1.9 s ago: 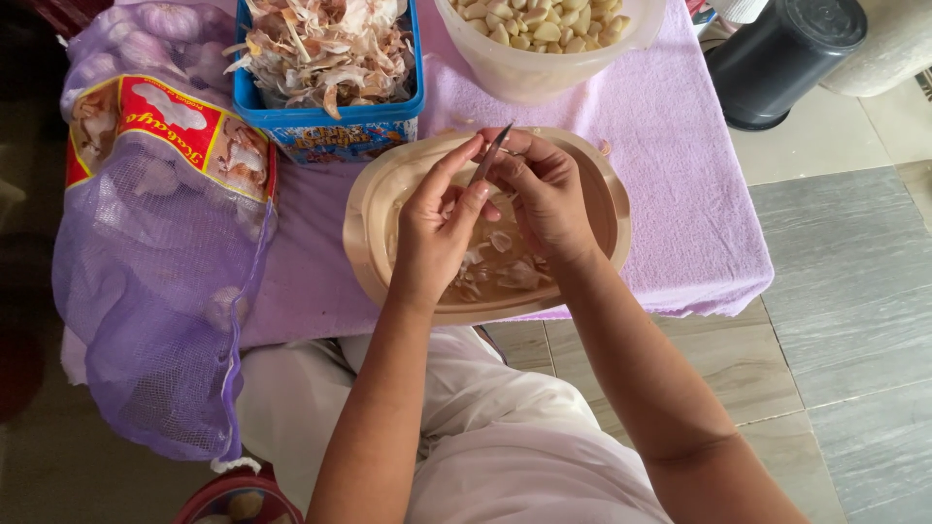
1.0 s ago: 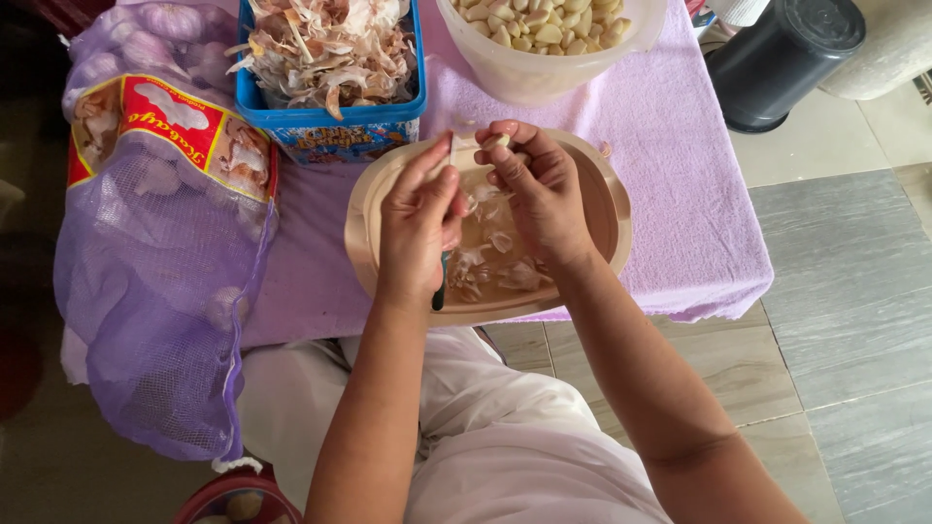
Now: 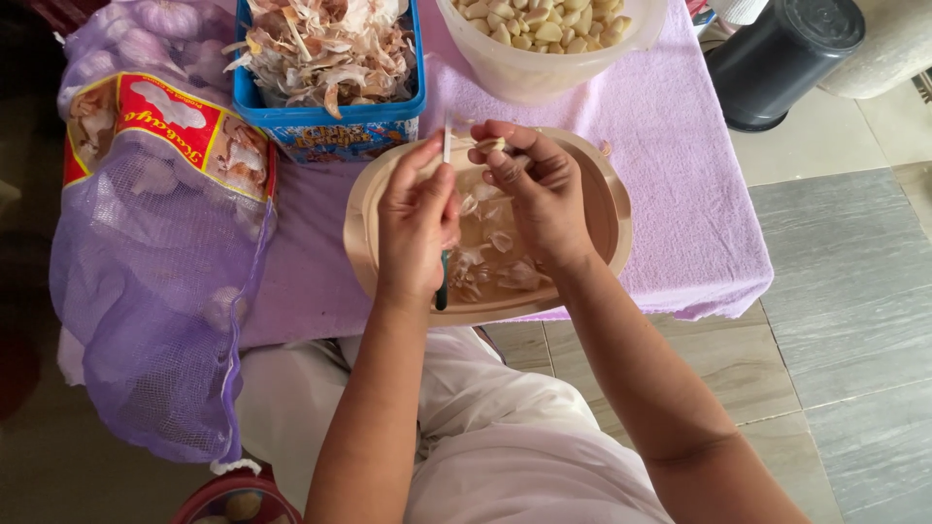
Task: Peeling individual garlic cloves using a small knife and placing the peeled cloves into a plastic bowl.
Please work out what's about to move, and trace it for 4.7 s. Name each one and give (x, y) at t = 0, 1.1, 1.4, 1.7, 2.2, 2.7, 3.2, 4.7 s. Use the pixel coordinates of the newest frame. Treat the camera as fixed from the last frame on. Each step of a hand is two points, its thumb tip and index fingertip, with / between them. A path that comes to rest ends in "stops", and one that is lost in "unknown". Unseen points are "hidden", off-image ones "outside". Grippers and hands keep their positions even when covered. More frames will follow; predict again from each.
small knife with dark green handle: (444, 213) (467, 191) (463, 205) (452, 208) (465, 205) (463, 205) (475, 195) (458, 200)
left hand: (442, 168)/(440, 133) (488, 180)/(484, 135) (479, 177)/(481, 138) (464, 172)/(456, 130) (477, 174)/(476, 131) (469, 165)/(480, 137) (491, 185)/(500, 153) (469, 175)/(469, 135)
right hand: (492, 152)/(493, 120) (481, 154)/(483, 119) (484, 153)/(487, 122) (513, 142)/(510, 117) (498, 152)/(500, 132) (506, 147)/(505, 133) (506, 147)/(498, 136) (499, 158)/(493, 149)

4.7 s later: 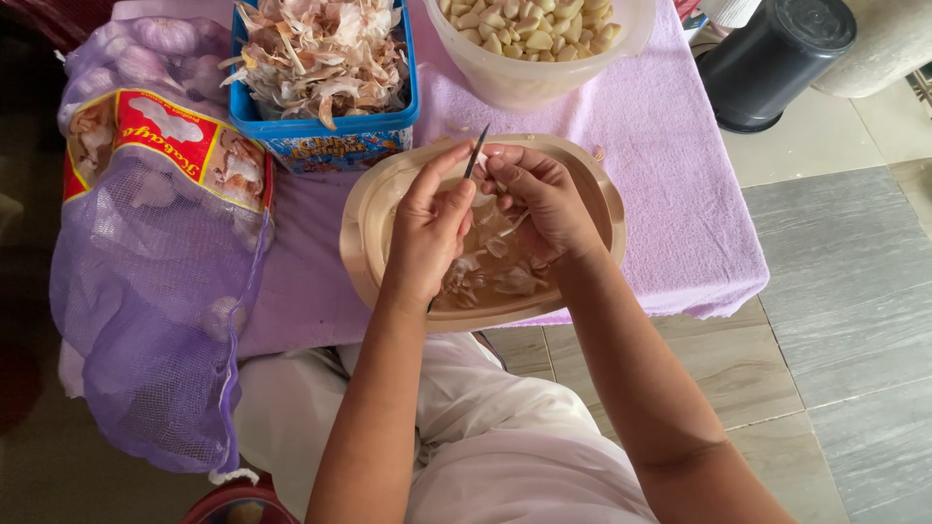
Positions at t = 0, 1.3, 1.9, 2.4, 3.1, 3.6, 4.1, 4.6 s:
small knife with dark green handle: (457, 208) (463, 213) (441, 218) (460, 215) (465, 208) (454, 205) (466, 206) (474, 202)
garlic clove: (486, 162) (490, 157) (488, 153) (488, 156) (491, 155) (507, 145) (500, 153) (503, 155)
left hand: (467, 183)/(467, 144) (473, 184)/(478, 145) (444, 177)/(437, 134) (470, 183)/(474, 146) (473, 186)/(479, 152) (459, 181)/(461, 144) (480, 190)/(479, 147) (492, 187)/(493, 138)
right hand: (497, 166)/(492, 157) (500, 166)/(498, 153) (491, 160)/(486, 150) (490, 161)/(490, 145) (492, 160)/(488, 151) (507, 157)/(499, 122) stops

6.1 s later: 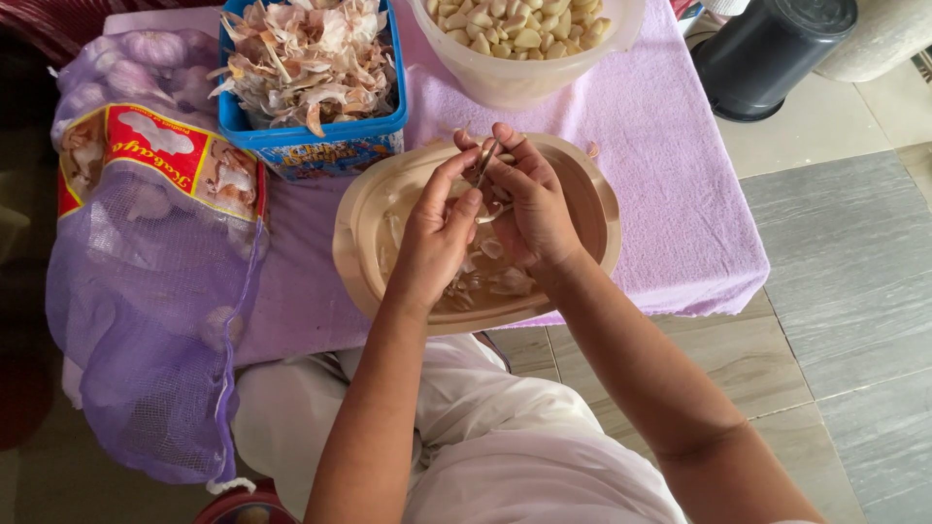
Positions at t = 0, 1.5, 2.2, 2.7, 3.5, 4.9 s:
small knife with dark green handle: (466, 205) (418, 193) (427, 196) (451, 196) (474, 211) (444, 213)
garlic clove: (491, 148) (498, 115) hidden hidden hidden hidden
left hand: (476, 190)/(481, 147) (422, 170)/(413, 133) (432, 179)/(425, 143) (464, 189)/(468, 149) (482, 209)/(494, 187) (455, 197)/(454, 182)
right hand: (487, 160)/(495, 133) (529, 140)/(498, 70) (517, 117)/(484, 92) (523, 212)/(526, 202) (532, 221)/(531, 207) (449, 189)/(456, 171)

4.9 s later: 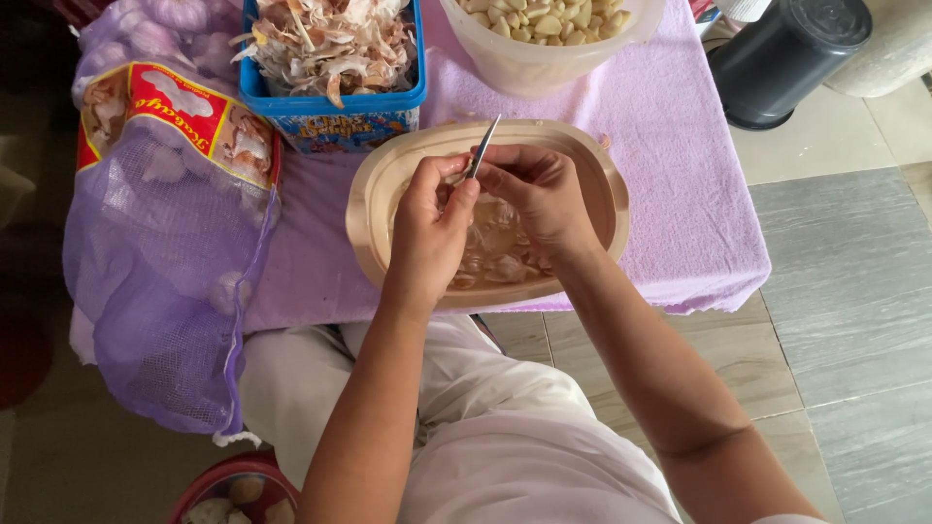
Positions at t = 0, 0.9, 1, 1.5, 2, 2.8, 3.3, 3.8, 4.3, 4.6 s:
small knife with dark green handle: (462, 194) (465, 192) (467, 193) (457, 222) (429, 217) (481, 210) (478, 211) (472, 210) (469, 218) (415, 211)
garlic clove: (463, 176) (473, 173) (473, 175) (479, 184) (494, 196) (492, 190) stops
left hand: (474, 178)/(472, 163) (475, 183)/(469, 173) (478, 186)/(470, 176) (469, 185)/(467, 182) (436, 169)/(431, 164) (495, 201)/(490, 150) (490, 206)/(488, 156) (487, 202)/(483, 174) (479, 201)/(481, 184) (412, 172)/(412, 148)
right hand: (468, 170)/(475, 153) (473, 174)/(474, 161) (483, 177)/(479, 164) (495, 185)/(482, 168) (502, 185)/(487, 171) (509, 172)/(495, 152) (498, 176)/(486, 158) (496, 179)/(483, 171) (501, 186)/(491, 169) (499, 196)/(489, 167)

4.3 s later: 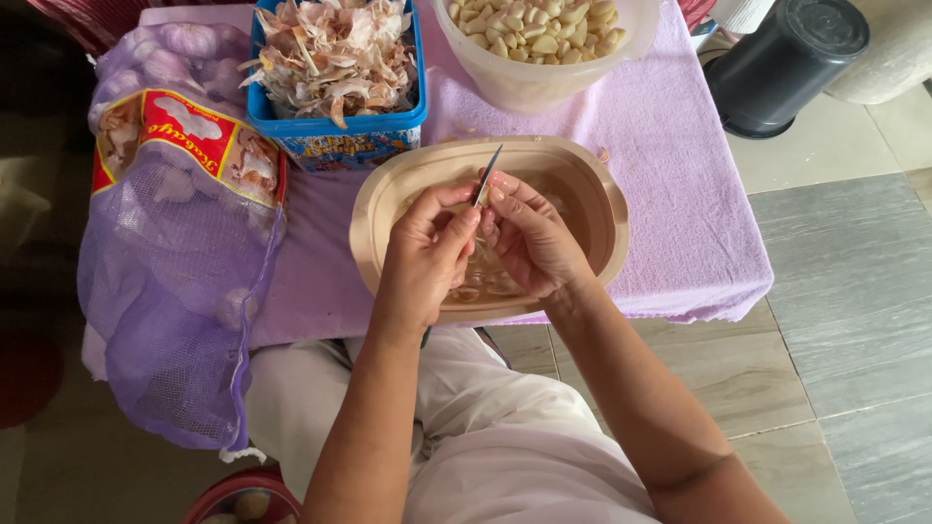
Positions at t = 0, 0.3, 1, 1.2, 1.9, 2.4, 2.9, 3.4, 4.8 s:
small knife with dark green handle: (465, 226) (412, 219) (459, 242) (451, 256) (458, 263) (425, 239) (430, 233) (433, 246) (397, 261)
garlic clove: (485, 195) (483, 199) (481, 192) (481, 193) (482, 184) (505, 181) hidden hidden hidden
handful of wet garlic skins: (485, 277) (485, 277) (485, 277) (485, 277) (485, 277) (485, 277) (485, 277) (473, 259) (432, 282)
left hand: (474, 208)/(476, 192) (409, 181)/(408, 158) (465, 219)/(468, 179) (457, 216)/(461, 182) (456, 218)/(457, 182) (428, 210)/(425, 172) (442, 225)/(450, 184) (440, 225)/(449, 190) (407, 223)/(405, 196)
right hand: (496, 194)/(487, 177) (495, 204)/(485, 175) (484, 198)/(487, 177) (492, 192)/(487, 172) (493, 186)/(481, 168) (521, 175)/(499, 153) outside (503, 292)/(463, 224) (447, 308)/(435, 290)

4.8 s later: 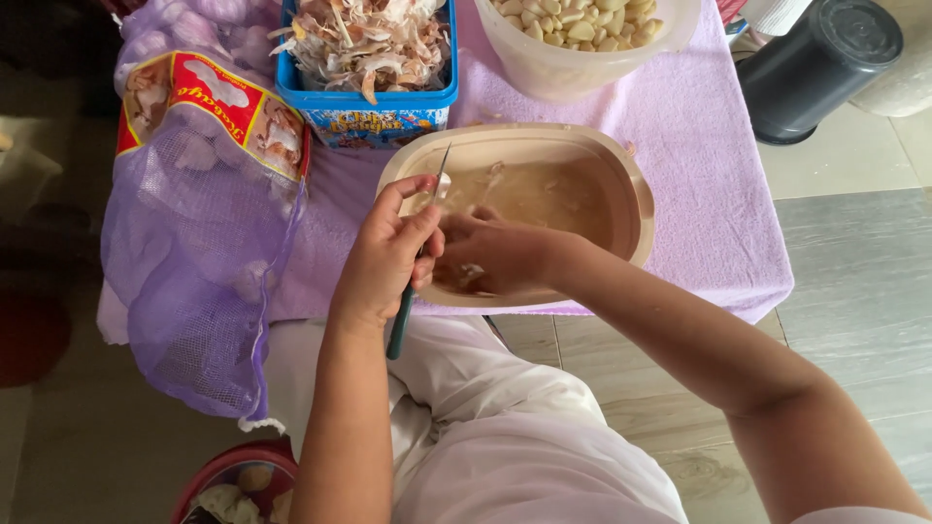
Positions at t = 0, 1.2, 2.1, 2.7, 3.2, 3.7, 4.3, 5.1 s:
small knife with dark green handle: (421, 247) (427, 244) (435, 242) (447, 232) (451, 231) (451, 232) (453, 233) (476, 213)
handful of wet garlic skins: (466, 268) (522, 248) outside outside outside outside stops
left hand: (434, 209)/(432, 183) (438, 212)/(441, 189) (449, 220)/(449, 196) (468, 230)/(459, 197) (470, 229)/(460, 199) (471, 229)/(462, 199) (473, 227)/(468, 200) (471, 232)/(469, 226)
right hand: (464, 299)/(453, 280) (533, 264)/(518, 249) outside (377, 20)/outside outside outside outside (515, 197)/(495, 173)

